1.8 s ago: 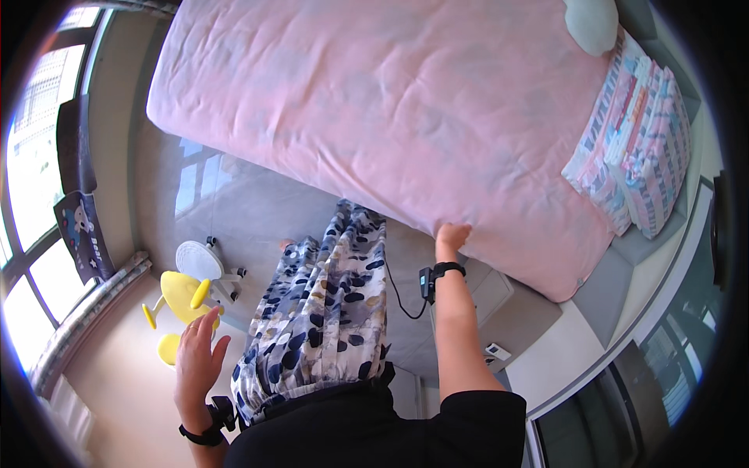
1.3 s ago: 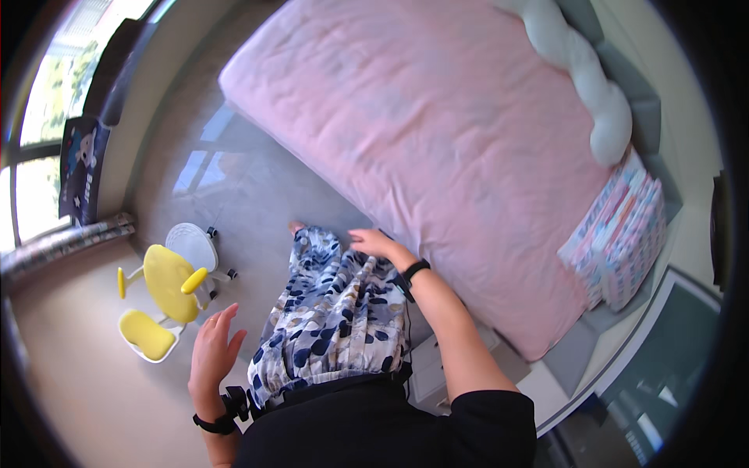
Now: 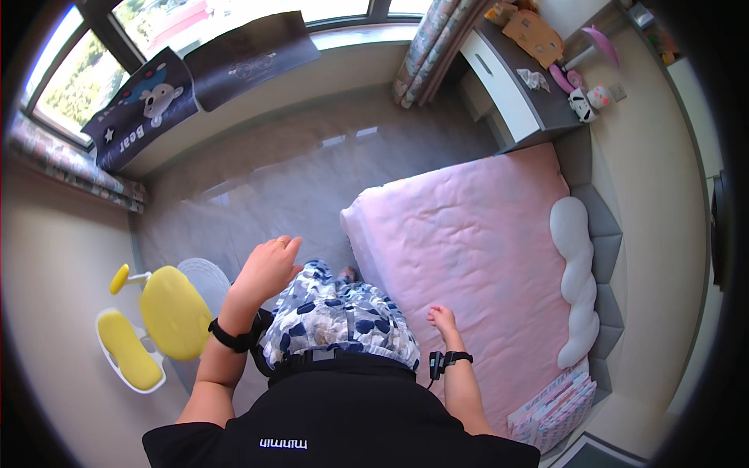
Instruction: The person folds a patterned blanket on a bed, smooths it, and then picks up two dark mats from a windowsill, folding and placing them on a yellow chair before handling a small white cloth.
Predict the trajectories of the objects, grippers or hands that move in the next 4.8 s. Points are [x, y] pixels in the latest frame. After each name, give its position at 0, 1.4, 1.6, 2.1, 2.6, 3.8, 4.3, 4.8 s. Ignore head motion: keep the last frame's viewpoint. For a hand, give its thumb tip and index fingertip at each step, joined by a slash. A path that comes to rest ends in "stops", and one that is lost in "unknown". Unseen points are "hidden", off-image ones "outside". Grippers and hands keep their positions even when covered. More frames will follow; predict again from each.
pink bed sheet: [468, 269] [458, 242] [463, 246] [465, 240] [468, 232] [499, 247] stops
left hand: [299, 264]/[299, 239] [369, 183]/[366, 184] [366, 186]/[364, 187] [366, 183]/[364, 180] [363, 180]/[356, 178] [362, 150]/[373, 153] [373, 150]/[374, 151] [360, 161]/[359, 158]
right hand: [429, 309]/[428, 306] [344, 308]/[348, 313] [347, 306]/[351, 311] [361, 301]/[366, 306] [369, 294]/[372, 298] [385, 267]/[393, 265] [382, 270]/[391, 263] [380, 291]/[385, 288]

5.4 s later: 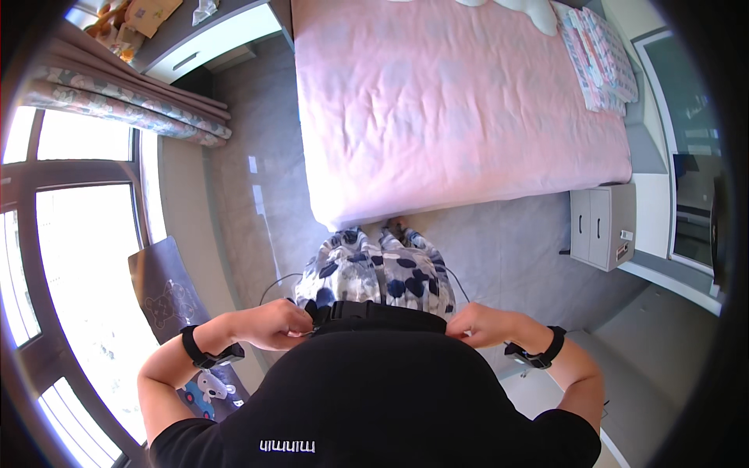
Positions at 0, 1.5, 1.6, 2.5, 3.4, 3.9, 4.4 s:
left hand: [307, 334]/[292, 329] [359, 327]/[360, 330] [362, 334]/[357, 333] outside outside [97, 425]/[83, 436] [142, 416]/[140, 421]
right hand: [454, 339]/[458, 336] [458, 273]/[457, 275] [445, 283]/[448, 282] [233, 359]/[225, 350] [147, 346]/[144, 342] [118, 301]/[118, 297] [112, 281]/[110, 277]

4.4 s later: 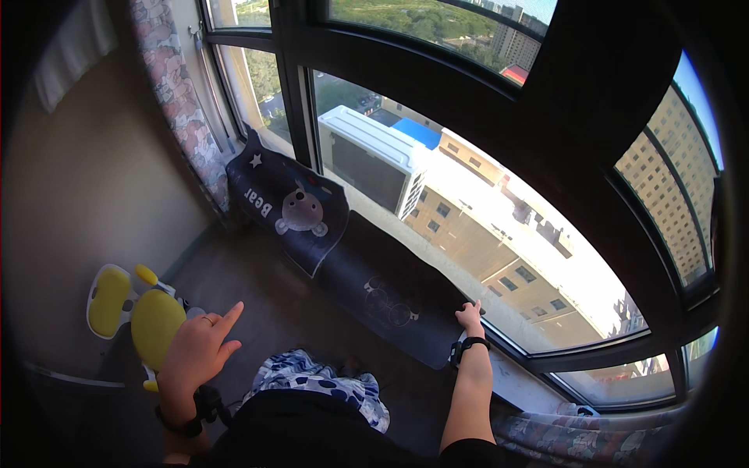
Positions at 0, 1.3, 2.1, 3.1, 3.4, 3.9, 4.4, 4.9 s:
dark mat with outline bear drawing: [392, 292] [411, 362] [391, 335] [211, 316] [196, 313] [151, 292] [114, 258] [148, 294]
left hand: [238, 343]/[238, 304] [371, 334]/[383, 309] [259, 331]/[260, 327] [143, 404]/[144, 404] [137, 408]/[138, 409] [75, 331]/[73, 325] [70, 281]/[66, 279] [72, 300]/[71, 297]
right hand: [456, 311]/[463, 302] [409, 338]/[408, 339] [356, 341]/[350, 335] [104, 273]/[101, 272] [89, 261]/[87, 259] [98, 235]/[102, 231] [67, 272]/[71, 273] [86, 248]/[78, 245]

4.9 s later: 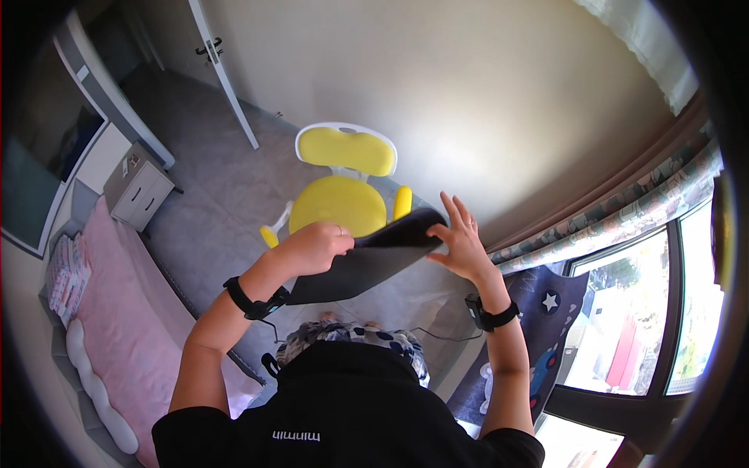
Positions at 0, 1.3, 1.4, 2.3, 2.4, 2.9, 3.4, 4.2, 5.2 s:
dark mat with outline bear drawing: [374, 257] [375, 269] [376, 269] [389, 275] [388, 277] [366, 271] [351, 263] [374, 205] [368, 207]
left hand: [340, 249]/[345, 246] [281, 213]/[279, 210] [277, 215]/[274, 214] [270, 209]/[259, 203] [268, 206]/[259, 199] [270, 160]/[261, 151] [263, 170]/[255, 162] [289, 218]/[302, 218] [297, 185]/[305, 171]
right hand: [434, 248]/[435, 228] [367, 260]/[369, 256] [367, 258]/[369, 255] [380, 249]/[387, 249] [378, 252]/[386, 252] [343, 250]/[347, 244] [326, 231]/[330, 225] [350, 162]/[361, 160] [330, 169]/[331, 162]

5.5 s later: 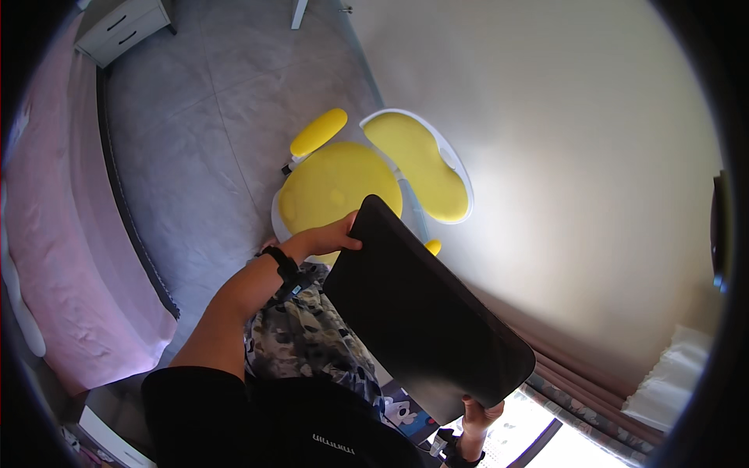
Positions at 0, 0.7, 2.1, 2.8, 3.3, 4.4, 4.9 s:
dark mat with outline bear drawing: [427, 314] [431, 314] [348, 200] [345, 208] stops
navy cartoon mat with 'Bear' lettering: [404, 415] [404, 415] [404, 415] [404, 415] [404, 415] [456, 461] [468, 444]
left hand: [362, 244]/[375, 214] [350, 269]/[363, 258] [337, 184]/[339, 163] [310, 278]/[318, 265] [363, 340]/[379, 326] [405, 436]/[415, 424] [465, 462]/[472, 463]
right hand: [462, 389]/[469, 386] [460, 393]/[465, 391] [421, 259]/[430, 255] [359, 404]/[358, 402] [353, 431]/[351, 430] [421, 450]/[419, 447] [468, 462]/[470, 458]

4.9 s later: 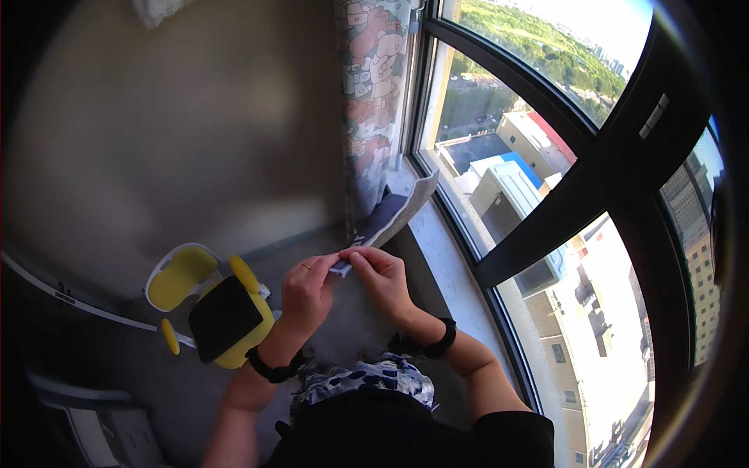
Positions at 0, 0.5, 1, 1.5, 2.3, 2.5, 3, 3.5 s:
navy cartoon mat with 'Bear' lettering: [384, 222] [307, 216] [155, 259] [315, 352] [376, 282] [358, 299] [325, 284] [329, 263]
left hand: [330, 268]/[336, 252] outside unknown
right hand: [356, 249]/[346, 247] [430, 204]/[424, 209] [423, 280]/[423, 282] [379, 238]/[378, 220] [383, 264]/[371, 246] [449, 329]/[439, 307] [423, 293]/[431, 288] [410, 227]/[425, 201]

